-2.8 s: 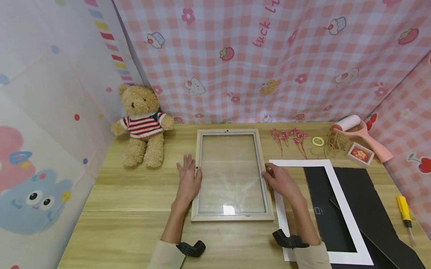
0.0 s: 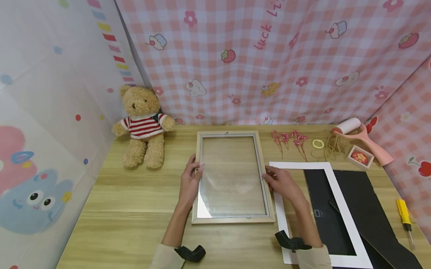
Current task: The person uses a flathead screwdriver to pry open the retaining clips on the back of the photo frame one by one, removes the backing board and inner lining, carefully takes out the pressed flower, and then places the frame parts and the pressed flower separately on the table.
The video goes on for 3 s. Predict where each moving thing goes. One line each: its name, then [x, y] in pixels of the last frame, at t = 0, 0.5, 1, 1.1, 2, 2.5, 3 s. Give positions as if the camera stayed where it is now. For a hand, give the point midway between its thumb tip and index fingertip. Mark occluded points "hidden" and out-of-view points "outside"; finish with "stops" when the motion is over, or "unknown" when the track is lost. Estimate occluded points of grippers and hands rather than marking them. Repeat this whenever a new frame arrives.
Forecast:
clear plastic pane: [231, 174] [231, 172] [232, 172] [231, 172] [230, 176] [185, 198] hidden
left hand: [203, 165] [202, 165] [202, 164] [202, 164] [193, 159] [153, 184] unknown
right hand: [260, 170] [259, 165] [260, 164] [260, 163] [256, 161] [217, 192] unknown

